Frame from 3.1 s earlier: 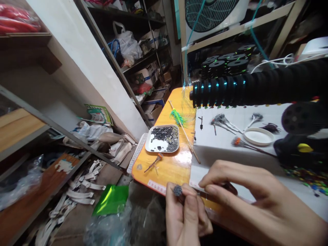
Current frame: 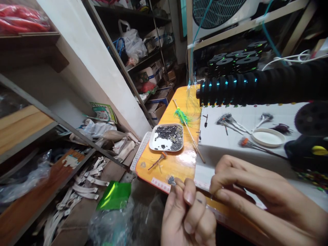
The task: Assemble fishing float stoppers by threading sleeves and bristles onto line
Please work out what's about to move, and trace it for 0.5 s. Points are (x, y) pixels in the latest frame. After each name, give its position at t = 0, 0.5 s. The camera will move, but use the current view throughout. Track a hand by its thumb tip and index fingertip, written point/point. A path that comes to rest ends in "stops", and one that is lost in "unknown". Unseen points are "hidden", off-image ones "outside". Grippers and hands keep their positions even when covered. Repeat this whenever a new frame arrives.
right hand: (217, 193)/(220, 205) (213, 203)/(207, 206)

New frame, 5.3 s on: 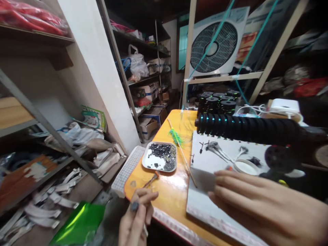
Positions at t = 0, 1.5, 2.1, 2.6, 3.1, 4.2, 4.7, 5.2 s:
bundle of grey stoppers on wires: (134, 206) (188, 245) outside (166, 245) (152, 236) (196, 222) (178, 219) (176, 220)
bundle of orange stoppers on wires: (153, 179) (195, 226) (169, 233) (177, 232) (165, 231) (159, 181) stops
short thin line with stoppers: hidden (203, 220) hidden hidden hidden (205, 220) (196, 216) (195, 217)
left hand: (143, 201)/(150, 195) (202, 221)/(200, 232) (175, 224)/(178, 237) (182, 226)/(185, 238) (174, 228)/(178, 242) (201, 220)/(204, 238) (193, 219)/(190, 230) (190, 221)/(188, 233)
right hand: (235, 199)/(219, 204) (204, 215)/(200, 232) (203, 227)/(197, 240) (201, 231)/(187, 226) (205, 226)/(207, 245) (204, 219)/(200, 234) (206, 221)/(202, 232) (205, 227)/(201, 235)

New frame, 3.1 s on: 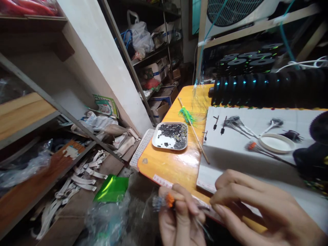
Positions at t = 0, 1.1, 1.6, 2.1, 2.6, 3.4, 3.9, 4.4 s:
bundle of grey stoppers on wires: (158, 204) (205, 195) (184, 191) (183, 191) (162, 201) hidden hidden hidden
bundle of orange stoppers on wires: (170, 200) (168, 158) stops
short thin line with stoppers: hidden (213, 194) (204, 190) (203, 190) hidden hidden hidden hidden
left hand: (178, 199)/(184, 210) (209, 194)/(213, 208) (199, 192)/(197, 201) (196, 194)/(195, 203) (161, 190)/(170, 202) (176, 134)/(174, 132) (177, 139)/(175, 136) (184, 139)/(180, 138)
right hand: (214, 198)/(215, 215) (213, 193)/(207, 206) (215, 194)/(210, 203) (214, 200)/(209, 206) (223, 197)/(218, 207) (222, 203)/(223, 197) unknown

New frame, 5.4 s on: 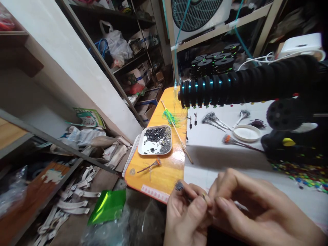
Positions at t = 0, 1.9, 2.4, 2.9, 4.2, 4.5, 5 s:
bundle of grey stoppers on wires: (179, 187) hidden (185, 199) hidden (162, 213) (136, 171) (153, 172)
bundle of orange stoppers on wires: (153, 165) (153, 165) (153, 165) (153, 165) (153, 165) (153, 165) (161, 172)
short thin line with stoppers: (209, 198) hidden hidden (191, 201) hidden hidden hidden

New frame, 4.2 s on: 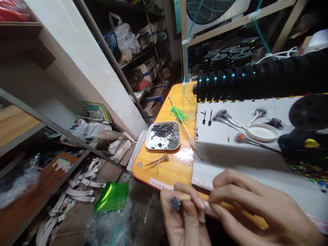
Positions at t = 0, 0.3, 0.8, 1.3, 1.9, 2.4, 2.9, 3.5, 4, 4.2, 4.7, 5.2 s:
bundle of grey stoppers on wires: (175, 204) (146, 163) (161, 166) (185, 205) (174, 205) (178, 205) (180, 206) (151, 180) (193, 186) (204, 192) (180, 192) (184, 203)
bundle of orange stoppers on wires: (162, 159) (162, 159) (170, 166) (201, 187) (183, 189) (188, 190) (189, 190) (157, 168) (162, 157) stops
short thin line with stoppers: hidden hidden hidden (210, 185) (205, 186) (204, 187) (203, 188) (207, 190) (211, 191) (209, 190) (206, 187) (207, 193)
left hand: (183, 197)/(187, 203) (151, 159)/(154, 165) (168, 167)/(168, 174) (206, 187)/(204, 198) (194, 187)/(196, 197) (195, 187)/(198, 195) (196, 188)/(199, 195) (156, 171)/(157, 169) (197, 187)/(203, 196) (206, 191)/(212, 203) (188, 188)/(193, 200) (185, 195)/(191, 201)
right hand: (215, 199)/(212, 213) (215, 191)/(217, 199) (210, 196)/(212, 190) (210, 184)/(201, 189) (213, 184)/(210, 196) (216, 180)/(216, 196) (214, 194)/(204, 195) (217, 179)/(221, 193) (211, 183)/(209, 196) (215, 188)/(207, 197) (216, 185)/(212, 196) (214, 189)/(210, 199)

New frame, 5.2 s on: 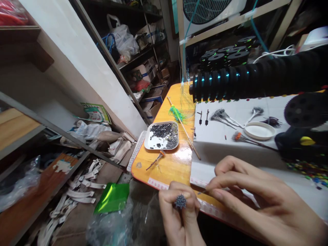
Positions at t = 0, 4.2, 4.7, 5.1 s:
bundle of grey stoppers on wires: (180, 202) (157, 215) (131, 154) (145, 156)
left hand: (182, 194)/(188, 200) (167, 205)/(175, 209) (137, 150)/(140, 154) (162, 141)/(159, 141)
right hand: (210, 188)/(207, 197) (215, 199)/(211, 210) (216, 201)/(215, 207) unknown

